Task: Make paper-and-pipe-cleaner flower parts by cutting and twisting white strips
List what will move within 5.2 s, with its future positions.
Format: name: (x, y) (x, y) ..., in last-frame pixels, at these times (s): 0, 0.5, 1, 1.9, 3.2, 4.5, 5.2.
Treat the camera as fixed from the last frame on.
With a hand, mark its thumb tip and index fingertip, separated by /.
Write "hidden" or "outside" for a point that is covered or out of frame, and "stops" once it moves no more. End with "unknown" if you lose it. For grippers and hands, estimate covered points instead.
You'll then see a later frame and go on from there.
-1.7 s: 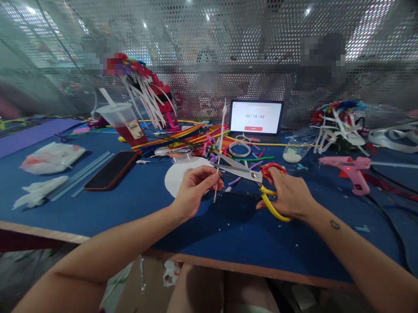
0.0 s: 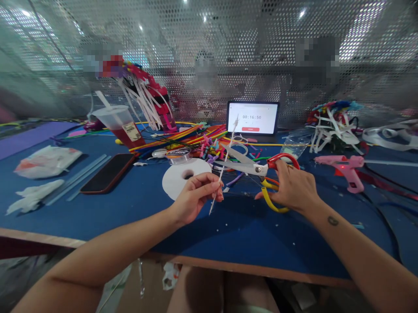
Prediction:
right hand: (259, 186)/(273, 167) (264, 181)/(279, 165) (264, 181)/(277, 170) (258, 186)/(271, 170) (260, 184)/(276, 167) (269, 178)/(288, 158) (267, 178)/(285, 164)

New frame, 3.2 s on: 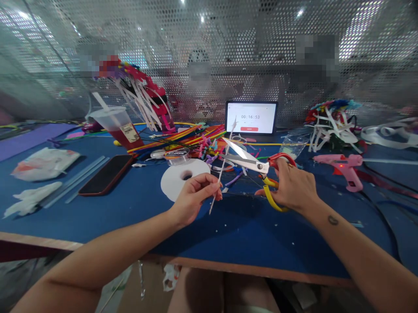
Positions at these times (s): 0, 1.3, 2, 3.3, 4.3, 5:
scissors with red and yellow handles: (261, 167) (263, 164) (261, 165) (271, 161) (265, 163) (273, 160)
thin twisted white strip: (223, 166) (226, 168) (225, 169) (225, 170) (226, 178) (227, 171)
left hand: (220, 185)/(219, 186) (221, 187)/(221, 187) (221, 187)/(220, 188) (220, 187)/(222, 190) (223, 195)/(224, 198) (223, 189)/(223, 192)
right hand: (259, 184)/(275, 167) (267, 178)/(286, 158) (266, 178)/(284, 164) (265, 176)/(284, 160) stops

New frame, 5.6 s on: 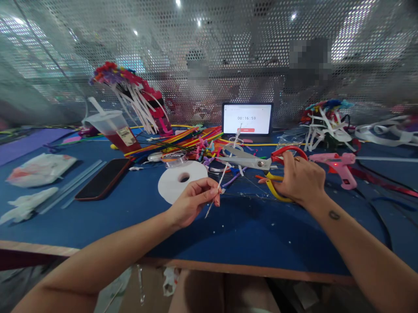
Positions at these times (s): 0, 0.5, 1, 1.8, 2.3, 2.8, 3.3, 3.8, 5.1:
scissors with red and yellow handles: (262, 163) (259, 164) (272, 155) (266, 157) (265, 156) (276, 152) (269, 158) (265, 158) (273, 155)
right hand: (265, 174)/(281, 158) (264, 174)/(281, 162) (269, 169)/(288, 157) (271, 169)/(289, 157) (272, 167)/(290, 159) (271, 168)/(285, 157) (267, 171)/(284, 158) (268, 170)/(284, 157) (272, 168)/(287, 158)

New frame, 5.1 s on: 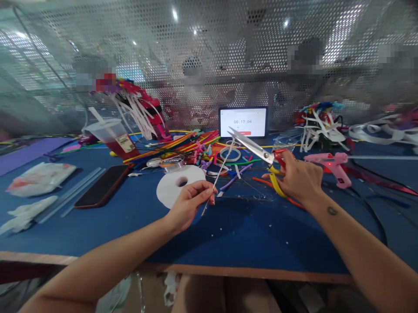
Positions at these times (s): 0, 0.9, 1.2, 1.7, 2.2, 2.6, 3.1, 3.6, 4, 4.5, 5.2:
scissors with red and yellow handles: (268, 157) (264, 158) (264, 158) (261, 158) (260, 160) (261, 159) (265, 158) (270, 165) (251, 174) (235, 185) (260, 174)
thin twisted white strip: (219, 174) (220, 174) (221, 175) (220, 176) (220, 176) (219, 174) (217, 173) (209, 168) (199, 166) (201, 175) (209, 195)
left hand: (215, 190)/(216, 192) (215, 193)/(217, 196) (216, 195)/(217, 197) (216, 196)/(217, 199) (216, 196)/(217, 198) (215, 194)/(216, 196) (214, 192)/(215, 194) (209, 183)/(211, 184) (207, 180)/(206, 181) (216, 192)/(216, 191) (213, 188)/(215, 208)
right hand: (267, 170)/(282, 160) (270, 168)/(283, 157) (267, 168)/(284, 157) (268, 169)/(283, 156) (267, 169)/(281, 159) (267, 170)/(280, 161) (264, 173)/(275, 162) (267, 174)/(253, 176) (253, 186)/(248, 194) (229, 211)/(233, 204) (246, 206)/(246, 202)

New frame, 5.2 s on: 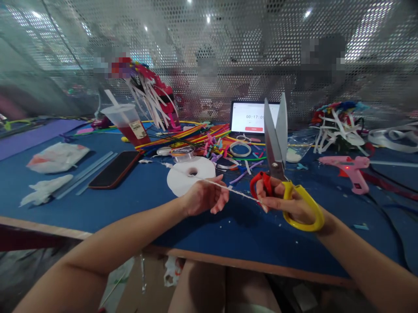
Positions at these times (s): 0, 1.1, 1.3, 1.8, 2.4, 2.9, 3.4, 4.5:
scissors with red and yellow handles: (278, 170) (261, 174) (262, 171) (255, 175) (254, 176) (262, 171) (256, 174) (254, 174)
thin twisted white strip: (222, 187) (214, 176) (214, 177) (211, 185) (211, 186) (213, 175) (211, 179) (210, 185)
left hand: (226, 180)/(227, 200) (224, 174)/(223, 183) (222, 174)/(223, 181) (223, 174)/(224, 181) (223, 174)/(223, 181) (222, 174)/(218, 181) (222, 174)/(221, 181) (223, 175)/(221, 183)
right hand: (261, 201)/(260, 196) (262, 190)/(271, 173) (263, 188)/(275, 170) (259, 188)/(272, 171) (261, 186)/(273, 175) (264, 186)/(277, 168) (262, 188)/(272, 170) (260, 186)/(274, 171)

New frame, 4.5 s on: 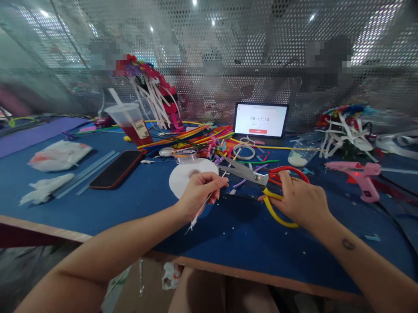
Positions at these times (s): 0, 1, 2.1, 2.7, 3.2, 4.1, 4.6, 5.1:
scissors with red and yellow handles: (259, 178) (269, 172) (259, 179) (258, 179) (258, 180) (270, 170) (267, 172) (265, 172)
thin twisted white strip: (214, 189) (215, 179) (213, 186) (213, 188) (213, 188) (215, 177) stops
left hand: (228, 178)/(226, 187) (225, 174)/(224, 184) (227, 177)/(225, 186) (228, 177)/(225, 186) (227, 177)/(225, 186) (224, 173)/(221, 181) stops
right hand: (265, 190)/(280, 176) (273, 188)/(280, 172) (265, 193)/(278, 175) (266, 191)/(281, 178) (269, 189)/(280, 179) (275, 187)/(285, 169) (273, 188)/(284, 172) (272, 187)/(286, 172)

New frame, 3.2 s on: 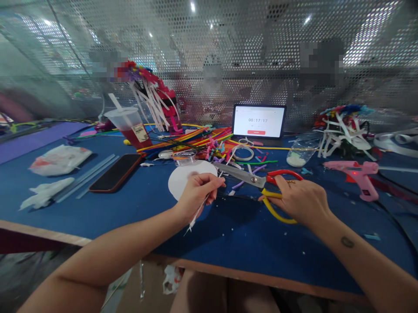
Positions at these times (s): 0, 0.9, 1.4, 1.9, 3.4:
scissors with red and yellow handles: (256, 181) (268, 171) (265, 173) (263, 173) (273, 165)
thin twisted white strip: (212, 190) (213, 179) (214, 177) (215, 177) (217, 185)
right hand: (268, 190)/(279, 180) (273, 188)/(283, 170) (272, 188)/(282, 173) (270, 188)/(284, 173) (275, 181)/(292, 165)

